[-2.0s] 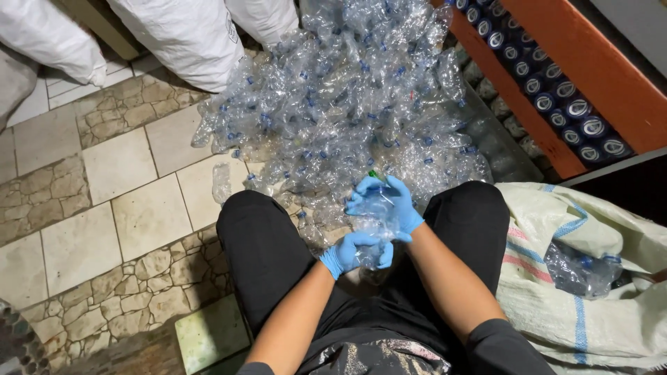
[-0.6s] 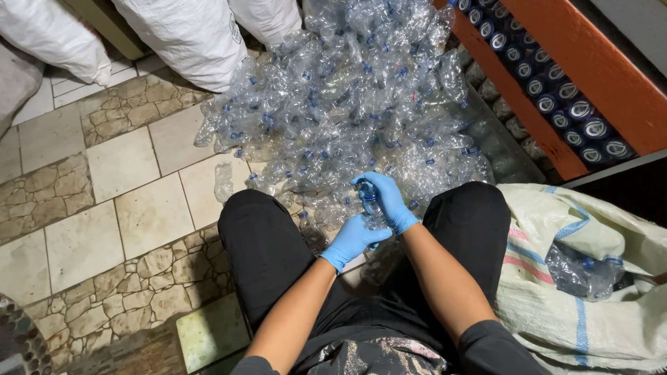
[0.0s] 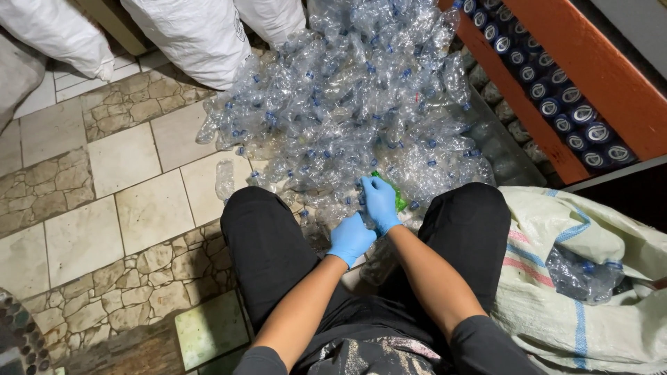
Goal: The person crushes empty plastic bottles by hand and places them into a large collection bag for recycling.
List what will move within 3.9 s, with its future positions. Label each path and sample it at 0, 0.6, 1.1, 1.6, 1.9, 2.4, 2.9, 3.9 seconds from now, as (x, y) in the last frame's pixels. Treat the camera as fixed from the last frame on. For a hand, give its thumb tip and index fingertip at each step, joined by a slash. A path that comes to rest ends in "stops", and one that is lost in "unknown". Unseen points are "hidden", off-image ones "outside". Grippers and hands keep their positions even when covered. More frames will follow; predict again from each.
clear plastic bottle: (368, 216) (368, 218) (376, 226) (376, 231) (378, 226) (379, 220) (375, 219) (370, 224)
left hand: (369, 234)/(367, 228) (360, 231)/(357, 218) (389, 233)/(387, 232) (372, 226)/(385, 242) (388, 234)/(387, 237) (397, 237)/(388, 228) (382, 228)/(376, 227) (373, 235)/(373, 236)
right hand: (364, 180)/(360, 188) (366, 183)/(363, 188) (398, 172)/(365, 172) (391, 163)/(368, 177) (378, 164)/(367, 178) (372, 167)/(373, 178) (367, 169)/(372, 182) (395, 165)/(369, 169)

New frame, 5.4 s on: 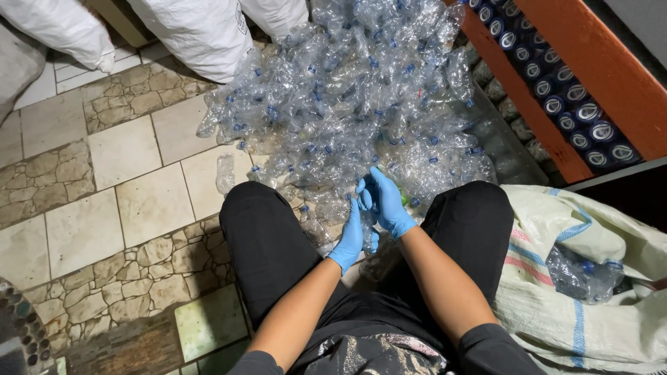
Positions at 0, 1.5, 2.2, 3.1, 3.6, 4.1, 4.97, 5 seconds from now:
clear plastic bottle: (367, 216) (361, 212) (361, 212) (381, 210) (565, 216) (618, 294) stops
left hand: (349, 196)/(370, 218) (348, 203)/(363, 210) (350, 203)/(365, 212) (356, 198)/(374, 209) (370, 200)/(375, 211) (370, 205)/(376, 212) (331, 129)/(326, 124) (329, 129)/(322, 124)
right hand: (375, 166)/(359, 188) (360, 181)/(353, 194) (361, 185)/(354, 196) (398, 175)/(384, 183) (657, 204)/(620, 196) outside (431, 117)/(430, 110) (421, 117)/(421, 112)

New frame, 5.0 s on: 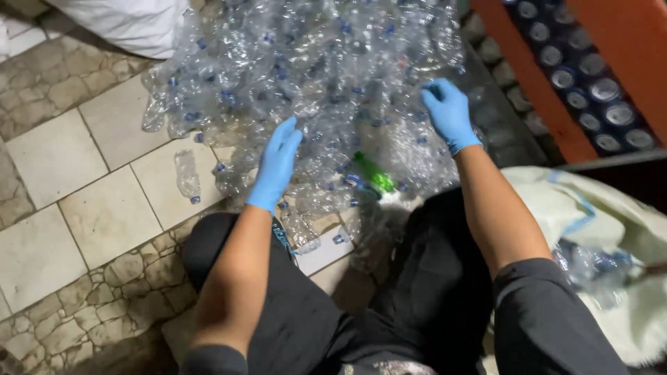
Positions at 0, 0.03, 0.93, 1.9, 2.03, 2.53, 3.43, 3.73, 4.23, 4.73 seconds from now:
clear plastic bottle: hidden hidden (390, 73) (351, 213) (367, 225) (376, 200) (369, 226) (365, 230) (374, 204) (373, 207)
left hand: (304, 135)/(297, 122) (301, 135)/(292, 122) (311, 146)/(304, 137) (370, 223)/(376, 239) (367, 247)/(382, 249) (386, 242)/(370, 199) (374, 227)/(373, 205) (376, 223)/(368, 206) (392, 227)/(379, 218) (386, 235)/(383, 221)
right hand: (424, 98)/(423, 89) (413, 97)/(412, 89) (374, 83)/(388, 72) (376, 170)/(346, 153) (384, 187)/(329, 159) (370, 169)/(369, 164) (348, 243)/(361, 239) (346, 246)/(356, 246) (362, 188)/(365, 191) (362, 189)/(358, 187)

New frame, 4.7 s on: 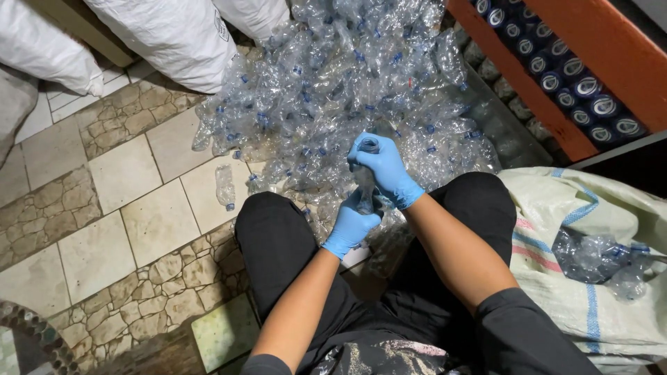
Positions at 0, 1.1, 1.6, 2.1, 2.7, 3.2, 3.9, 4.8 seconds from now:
clear plastic bottle: (365, 182) (377, 206) (381, 214) (378, 213) (366, 180) (348, 200) (335, 209) (341, 206)
left hand: (380, 214)/(377, 201) (380, 250)/(381, 240) (385, 261)/(379, 253) (377, 255)/(381, 248) (347, 193)/(355, 186) (317, 193)/(329, 189) (324, 202)/(331, 202) (311, 190)/(332, 172)
right hand: (352, 160)/(348, 157) (376, 181)/(373, 180) (385, 194)/(378, 195) (375, 195)/(367, 194) (371, 135)/(376, 115) (357, 167)/(355, 171) (324, 198)/(339, 205) (330, 225)/(351, 208)

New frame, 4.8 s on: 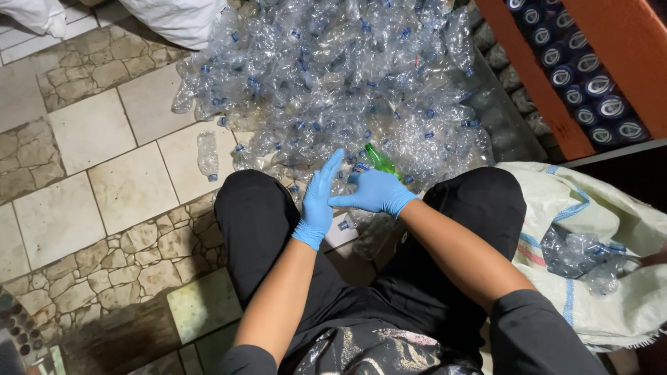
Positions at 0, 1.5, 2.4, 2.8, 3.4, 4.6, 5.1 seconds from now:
clear plastic bottle: (343, 184) (334, 160) (340, 173) (335, 172) (337, 174) (328, 175) (327, 169)
left hand: (315, 166)/(337, 148) (344, 166)/(330, 150) (357, 187)/(352, 163) (359, 182)/(347, 162) (361, 182)/(347, 162) (340, 167)/(339, 149) (345, 159)/(339, 156)
right hand: (330, 203)/(351, 187) (334, 172)/(333, 137) (343, 190)/(336, 149) (341, 187)/(337, 153) (339, 212)/(341, 149) (337, 183)/(339, 170) (332, 179)/(330, 177)

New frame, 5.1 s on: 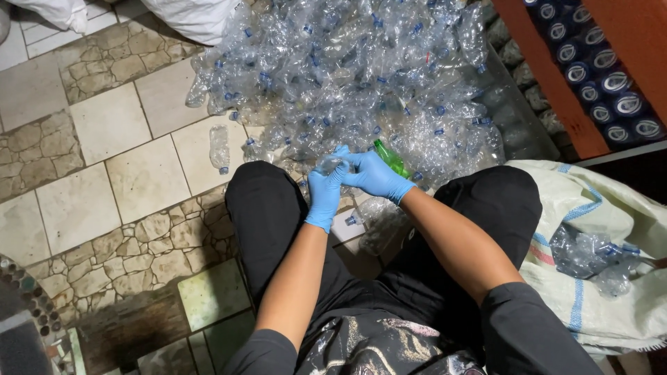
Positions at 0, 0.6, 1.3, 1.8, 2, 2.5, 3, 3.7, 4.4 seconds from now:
clear plastic bottle: (333, 167) (423, 102) (664, 223) (617, 250) stops
clear plastic bottle: hidden hidden hidden hidden hidden hidden hidden (382, 95) (351, 141)
left hand: (352, 157)/(346, 154) (353, 158)/(348, 139) (369, 162)/(365, 151) (364, 157)/(364, 147) (370, 150)/(370, 140) (344, 102)/(345, 91) (342, 98)/(335, 83) (359, 122)/(348, 115) (359, 125)/(346, 108)
right hand: (339, 176)/(336, 174) (427, 102)/(406, 103) outside/(649, 219) (654, 255)/(631, 254) outside/(648, 250) (528, 82)/(526, 67) (381, 122)/(376, 103) (378, 101)/(376, 101) (360, 158)/(351, 137)

